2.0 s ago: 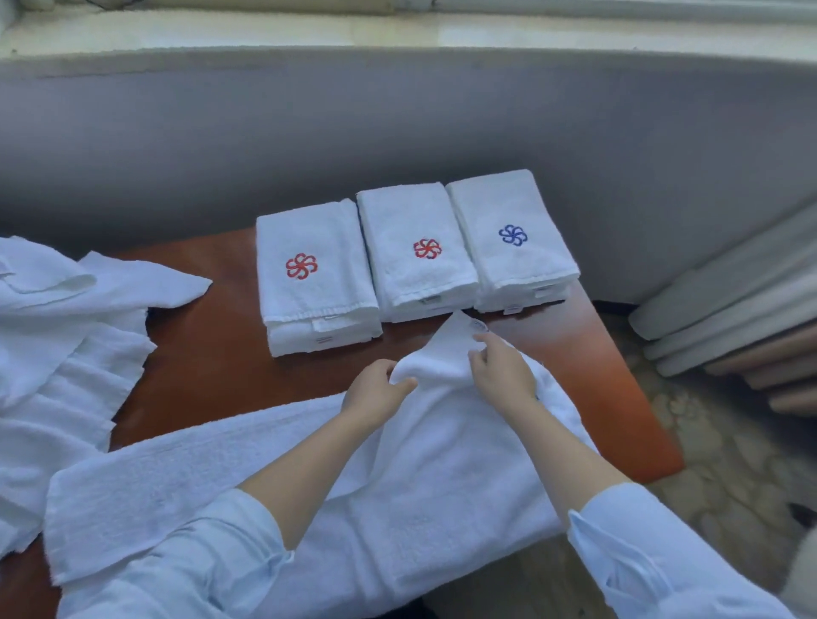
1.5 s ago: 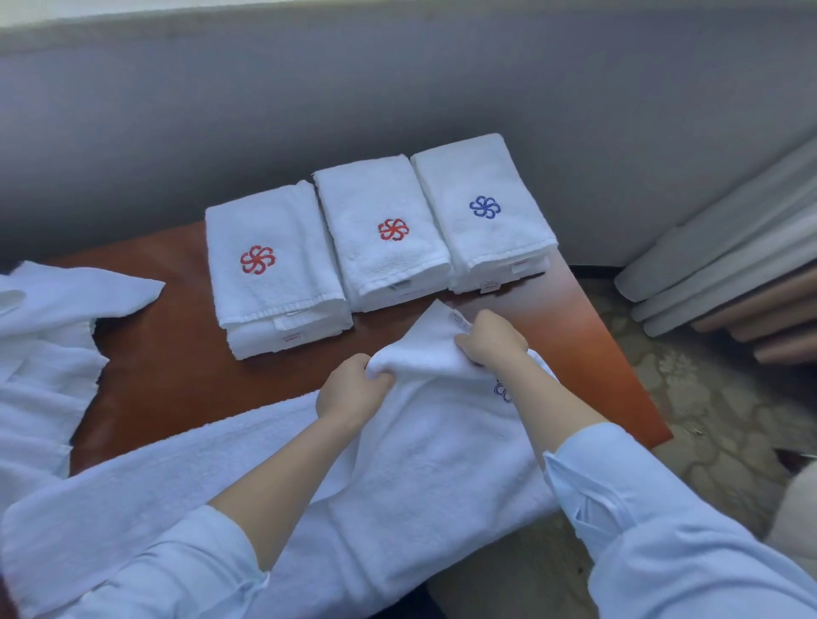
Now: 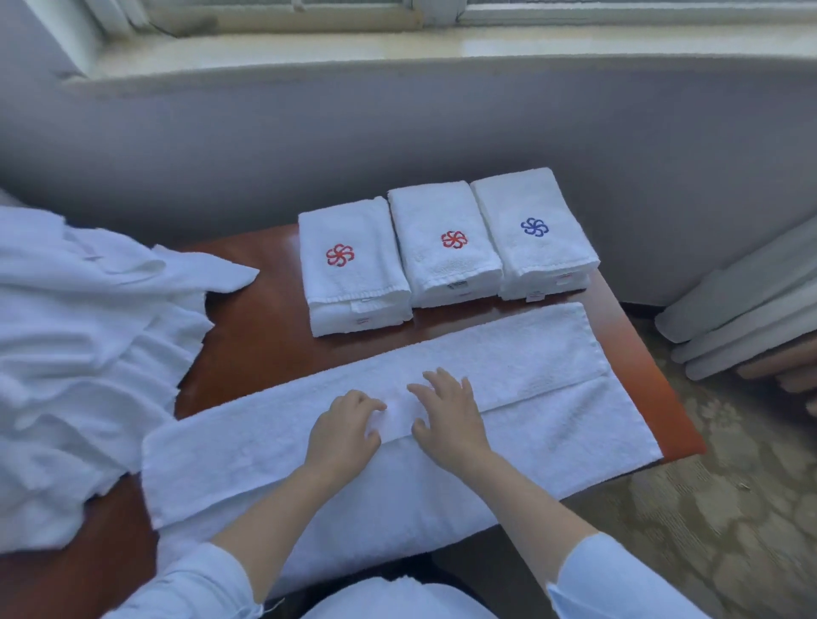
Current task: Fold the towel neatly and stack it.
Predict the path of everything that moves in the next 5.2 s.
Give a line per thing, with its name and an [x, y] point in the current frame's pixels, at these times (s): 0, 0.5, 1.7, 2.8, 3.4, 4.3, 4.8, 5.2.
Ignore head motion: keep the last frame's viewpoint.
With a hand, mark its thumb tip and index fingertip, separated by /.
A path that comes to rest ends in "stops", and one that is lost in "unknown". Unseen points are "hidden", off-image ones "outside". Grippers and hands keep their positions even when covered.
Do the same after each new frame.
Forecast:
white towel with purple flower: [396, 447] [411, 447] [349, 467] [358, 466] [355, 417] [323, 448] [323, 444] [337, 423]
left hand: [373, 426]/[384, 403] [256, 477]/[240, 435] outside/[196, 550] [145, 554]/[128, 589] [130, 490]/[154, 451] [215, 486]/[208, 431] [372, 444]/[378, 403] [456, 434]/[462, 402]
right hand: [420, 414]/[412, 380] [321, 459]/[304, 423] [260, 605]/[245, 529] [297, 517]/[305, 524] [283, 405]/[290, 414] [291, 443]/[291, 413] [448, 457]/[451, 415] [532, 459]/[523, 420]

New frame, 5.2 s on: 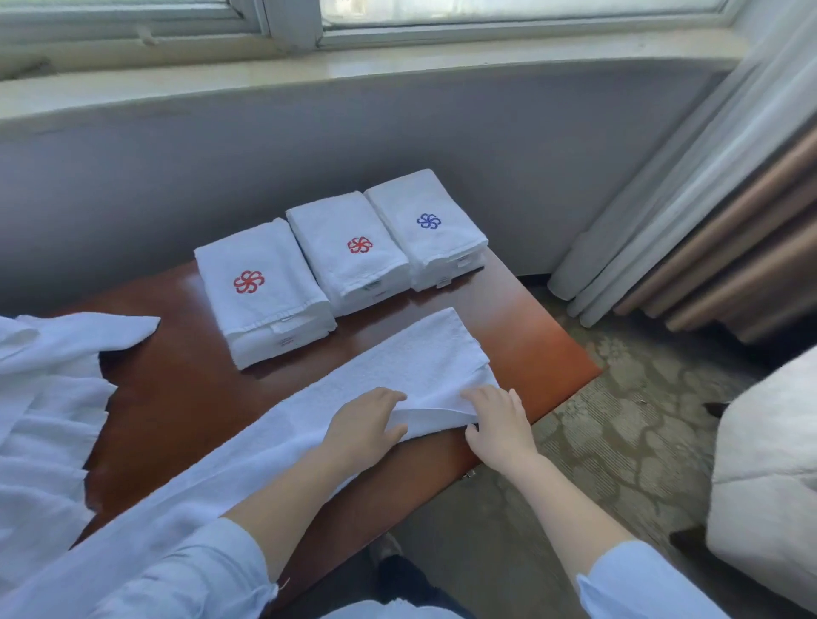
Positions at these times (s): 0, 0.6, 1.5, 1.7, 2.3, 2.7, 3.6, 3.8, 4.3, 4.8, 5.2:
white towel with purple flower: [287, 447] [300, 439] [296, 461] [295, 462] [324, 459] [300, 477] [291, 492] [291, 494] [302, 495] [360, 437] [369, 431]
left hand: [406, 419]/[404, 389] [430, 384]/[419, 393] [422, 405]/[422, 366] [395, 418]/[390, 377] [180, 581]/[148, 538] outside outside outside [126, 577]/[141, 528] [247, 515]/[245, 473] [315, 492]/[289, 442]
right hand: [475, 421]/[461, 390] [489, 342]/[487, 347] [443, 393]/[438, 356] [425, 399]/[418, 362] [245, 525]/[218, 485] [161, 618]/[139, 571] outside/[144, 579] outside/[145, 582] [74, 572]/[89, 580] [312, 469]/[297, 460] [325, 469]/[326, 421]

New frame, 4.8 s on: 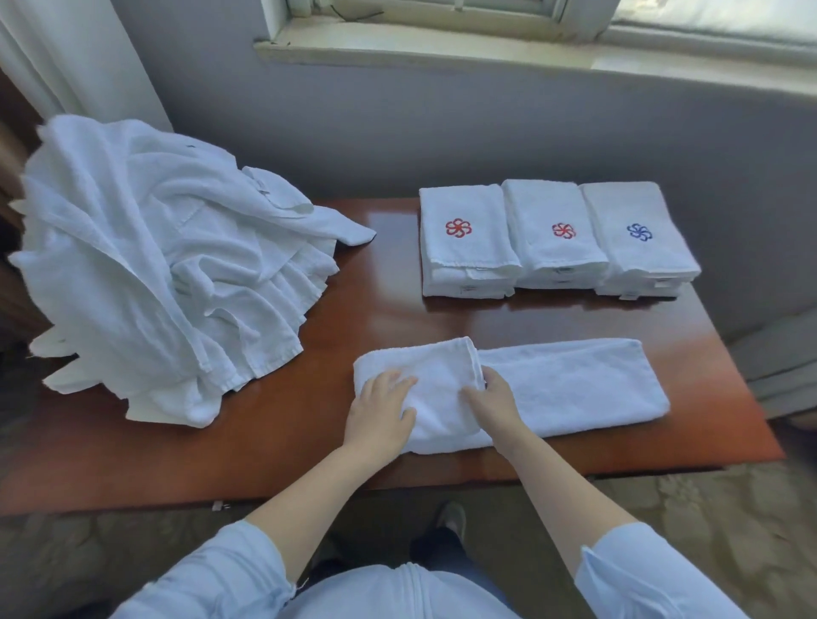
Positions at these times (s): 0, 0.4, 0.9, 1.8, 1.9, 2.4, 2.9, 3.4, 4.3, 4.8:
white towel with purple flower: [511, 392] [514, 392] [483, 389] [469, 388] [474, 387] [450, 384] [399, 382] [401, 391] [410, 420] [415, 451]
left hand: [409, 403]/[414, 373] [456, 416]/[449, 368] [433, 402]/[423, 364] [552, 403]/[549, 383] [569, 374]/[554, 362] [456, 302]/[471, 322] [347, 364]/[354, 352] [335, 379]/[344, 329] [369, 435]/[371, 378] [363, 445]/[397, 405]
right hand: [468, 395]/[457, 383] [469, 403]/[478, 368] [467, 405]/[463, 374] [586, 383]/[608, 352] [590, 368]/[602, 344] [468, 338]/[461, 312] [416, 362]/[404, 343] [395, 406]/[415, 358] [424, 435]/[456, 391] [436, 487]/[462, 432]

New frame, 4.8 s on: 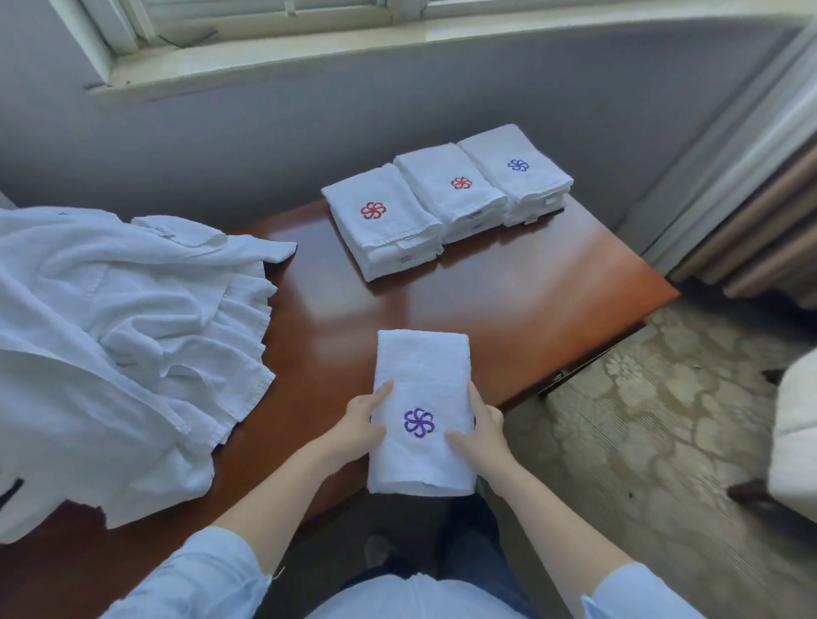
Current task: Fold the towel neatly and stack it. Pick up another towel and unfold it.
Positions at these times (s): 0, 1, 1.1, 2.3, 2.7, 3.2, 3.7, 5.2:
white towel with purple flower: [423, 411] [505, 276] [521, 245] [526, 131] [514, 151] [518, 145] stops
left hand: [374, 430]/[388, 382] [463, 289]/[475, 229] [480, 259]/[490, 200] [509, 148]/[493, 121] [501, 173]/[481, 146] [514, 162]/[502, 148] [445, 236]/[423, 217] outside
right hand: [453, 432]/[455, 375] [546, 290]/[538, 235] [563, 257]/[551, 204] [558, 127]/[531, 107] [543, 154]/[522, 132] [553, 144]/[530, 130] [477, 207]/[441, 192] [8, 363]/outside

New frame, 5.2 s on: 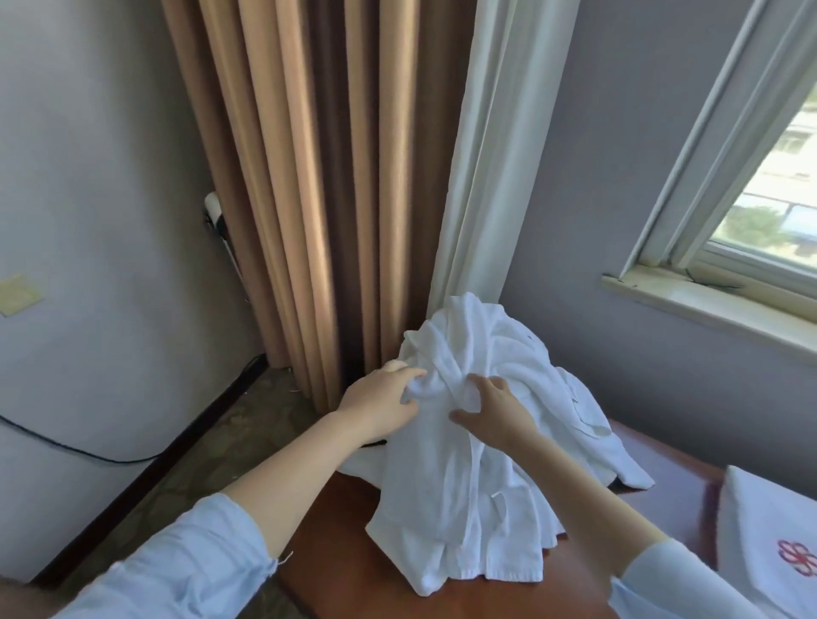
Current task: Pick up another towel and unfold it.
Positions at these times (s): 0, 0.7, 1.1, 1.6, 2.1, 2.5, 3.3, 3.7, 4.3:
white towel with red flower: [453, 447] [461, 426] [566, 475] [722, 534] outside outside outside outside outside
left hand: [415, 397]/[423, 365] [486, 356]/[484, 360] [598, 410]/[563, 411] outside outside outside outside outside outside
right hand: [451, 411]/[469, 377] [528, 389]/[515, 394] [723, 481]/[693, 452] [776, 455]/[763, 428] outside outside outside outside outside

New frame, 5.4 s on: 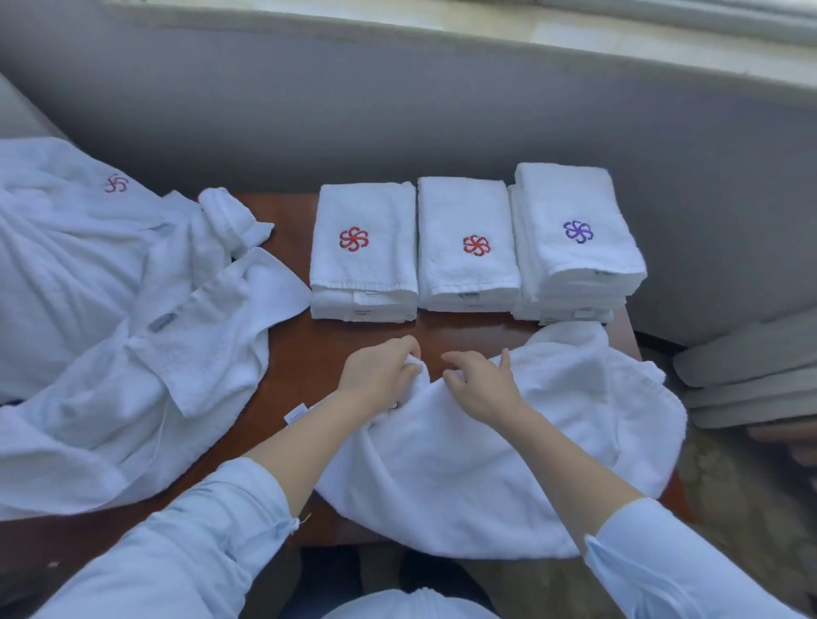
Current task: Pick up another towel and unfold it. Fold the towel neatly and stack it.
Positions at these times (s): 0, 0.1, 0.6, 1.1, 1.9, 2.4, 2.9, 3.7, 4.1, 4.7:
white towel with red flower: [498, 447] [505, 443] [461, 415] [421, 418] [396, 416] [447, 436] [450, 435] [470, 420] [487, 419] [460, 435]
left hand: [414, 361]/[412, 361] [403, 347]/[399, 344] [255, 316]/[271, 316] [234, 356]/[250, 322] [494, 403]/[509, 376] [566, 393]/[556, 384] [556, 392]/[553, 346] [540, 302]/[534, 300] [543, 286]/[531, 286] [535, 413]/[540, 397]
right hand: [454, 371]/[442, 356] [440, 366]/[421, 344] [341, 354]/[332, 351] [347, 350]/[340, 318] [565, 413]/[568, 380] [619, 409]/[619, 415] [583, 388]/[595, 387] [700, 319]/[683, 311] [703, 303]/[678, 295] [652, 409]/[633, 401]

